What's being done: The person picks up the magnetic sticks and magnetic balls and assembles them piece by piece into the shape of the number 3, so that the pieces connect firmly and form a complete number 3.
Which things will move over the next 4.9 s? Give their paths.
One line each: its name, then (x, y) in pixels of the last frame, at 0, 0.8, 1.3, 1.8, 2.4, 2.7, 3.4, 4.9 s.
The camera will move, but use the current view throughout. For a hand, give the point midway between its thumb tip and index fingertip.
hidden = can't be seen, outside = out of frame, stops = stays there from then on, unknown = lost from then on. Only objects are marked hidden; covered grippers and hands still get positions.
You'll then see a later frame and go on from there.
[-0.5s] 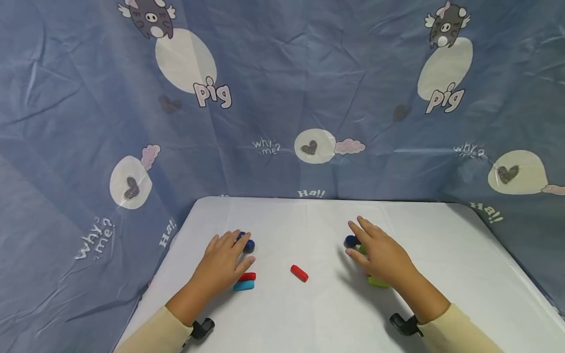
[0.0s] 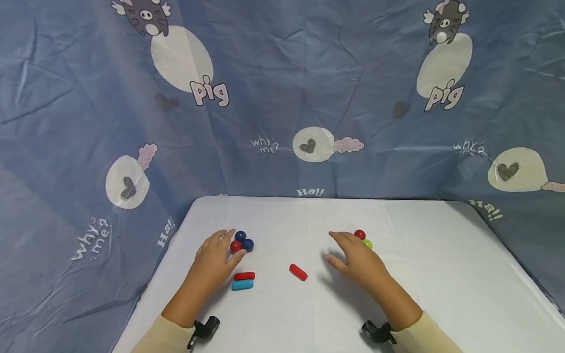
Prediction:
red magnetic stick: (298, 272) (298, 272) (299, 271) (299, 271) (307, 259) (310, 254) stops
left hand: (233, 242) (219, 244) (208, 241) (204, 242) (203, 243) (205, 244) (226, 240) (230, 249)
right hand: (322, 245) (301, 267) (295, 276) (298, 275) (307, 261) (310, 256) stops

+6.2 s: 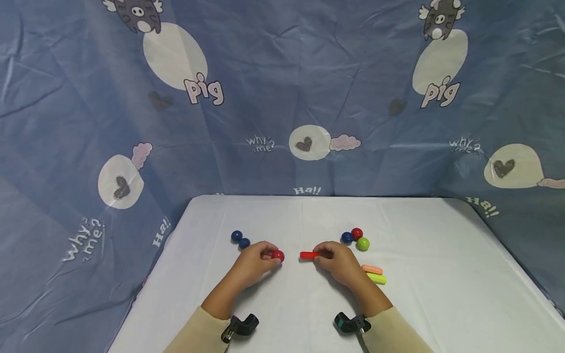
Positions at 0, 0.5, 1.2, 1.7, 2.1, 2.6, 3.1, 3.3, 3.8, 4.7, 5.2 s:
red magnetic ball: (278, 256) (289, 256) stops
left hand: (272, 258) (284, 256) stops
right hand: (309, 256) (309, 255) (309, 256) (309, 255) (319, 245) (344, 234) (359, 241) stops

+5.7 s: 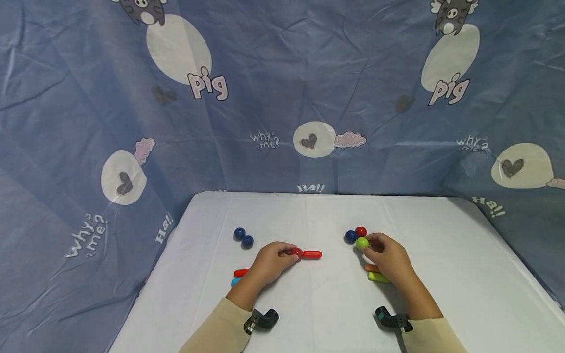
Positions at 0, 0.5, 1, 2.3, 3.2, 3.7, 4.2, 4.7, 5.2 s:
green magnetic ball: (362, 244) (354, 247) (345, 249) (327, 250) stops
right hand: (358, 244) (350, 248) (342, 249) (322, 251) (322, 254) (325, 248) (347, 251) (364, 260) (370, 267)

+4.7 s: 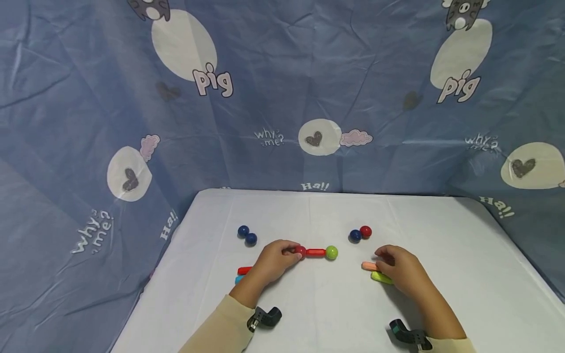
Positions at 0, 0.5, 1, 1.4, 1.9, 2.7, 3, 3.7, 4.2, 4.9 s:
orange magnetic stick: (371, 266) (372, 266) (372, 266) (372, 267) (374, 264) (372, 263) (370, 258) (359, 249) (350, 243) (345, 243)
right hand: (369, 260) (375, 267) (372, 268) (371, 269) (372, 265) (371, 263) (366, 258) (356, 248) (347, 241) (343, 240)

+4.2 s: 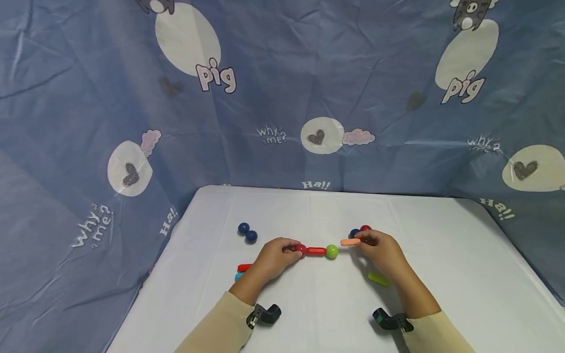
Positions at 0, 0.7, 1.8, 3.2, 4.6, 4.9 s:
orange magnetic stick: (350, 242) (346, 243) (333, 236) stops
right hand: (348, 240) (344, 239) (328, 231) (336, 232) (376, 271) (372, 273)

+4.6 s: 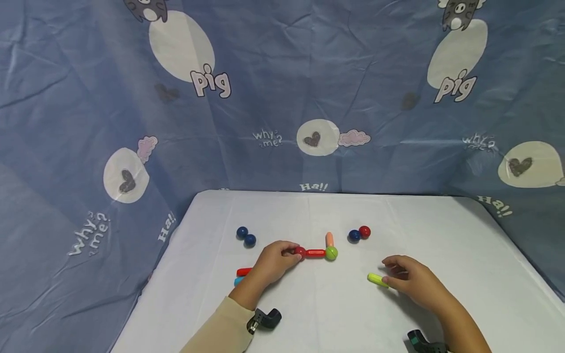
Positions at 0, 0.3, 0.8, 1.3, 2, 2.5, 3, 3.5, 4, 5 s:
red magnetic ball: (365, 232) (365, 232) (365, 232) (365, 232) (365, 232) (365, 232) (364, 232) (366, 229) (348, 220) (330, 224)
left hand: (295, 252) (295, 252) (295, 247) (323, 249) stops
right hand: (375, 272) (371, 274) (370, 275) (370, 274) (370, 248) (363, 229) (359, 232) (360, 229) (344, 219) (324, 224)

